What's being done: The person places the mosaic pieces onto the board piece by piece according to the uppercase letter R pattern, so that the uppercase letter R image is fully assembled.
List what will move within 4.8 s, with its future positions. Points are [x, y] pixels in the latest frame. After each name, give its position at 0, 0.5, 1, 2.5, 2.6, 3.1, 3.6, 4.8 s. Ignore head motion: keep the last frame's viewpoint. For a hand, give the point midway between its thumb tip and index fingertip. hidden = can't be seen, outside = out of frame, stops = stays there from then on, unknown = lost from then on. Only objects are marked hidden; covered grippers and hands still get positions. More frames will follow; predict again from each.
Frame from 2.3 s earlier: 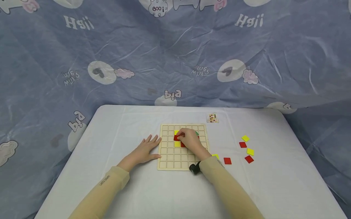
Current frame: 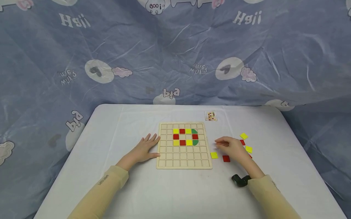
red square tile: [226, 159] [227, 160] [220, 159] [176, 149] stops
right hand: [219, 145] [229, 162] [223, 161] [181, 148] [181, 149] [192, 146] [216, 150] [213, 152]

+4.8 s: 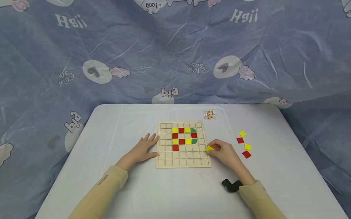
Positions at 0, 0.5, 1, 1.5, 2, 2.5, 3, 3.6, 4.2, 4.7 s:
yellow square tile: [210, 149] [184, 149] [175, 154] stops
red square tile: [240, 140] [240, 140] [240, 140] [240, 140] [240, 140] [240, 140] [240, 140] [235, 140] [203, 143] [180, 155]
right hand: [212, 150] [188, 150] [179, 153] [180, 155] [192, 148] [234, 142] [245, 140] [239, 141] [208, 145] [186, 156]

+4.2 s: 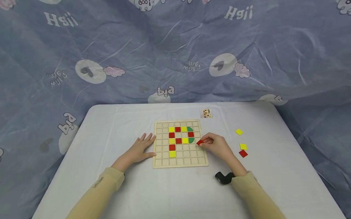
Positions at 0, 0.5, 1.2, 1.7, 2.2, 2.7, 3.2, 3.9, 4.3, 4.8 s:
red square tile: [200, 142] [177, 155] [173, 161] stops
yellow square tile: [243, 147] [243, 147] [243, 147] [243, 147] [243, 147] [243, 146] [243, 146] [241, 144] [214, 143] [183, 147]
right hand: [205, 144] [183, 155] [176, 160] [176, 161] [191, 153] [234, 141] [245, 147] [244, 145] [218, 144] [188, 146]

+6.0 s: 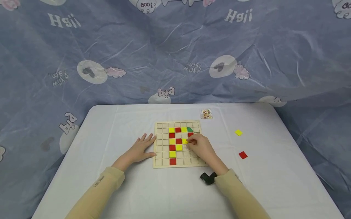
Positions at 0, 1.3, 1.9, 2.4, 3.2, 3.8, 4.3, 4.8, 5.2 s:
red square tile: [243, 155] [242, 154] [233, 151] [197, 150] [187, 154] stops
right hand: [191, 144] [245, 154] [236, 154] [202, 151] [189, 153] [202, 143] [237, 131] [242, 134] [242, 136]

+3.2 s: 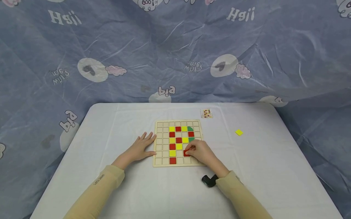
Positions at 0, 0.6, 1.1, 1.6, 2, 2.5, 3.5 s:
yellow square tile: [239, 132] [239, 132] [239, 132] [238, 133] [238, 135] [207, 143] [194, 160]
right hand: [189, 153] [202, 143] [238, 131] [242, 134] [242, 136] [212, 143] [197, 160]

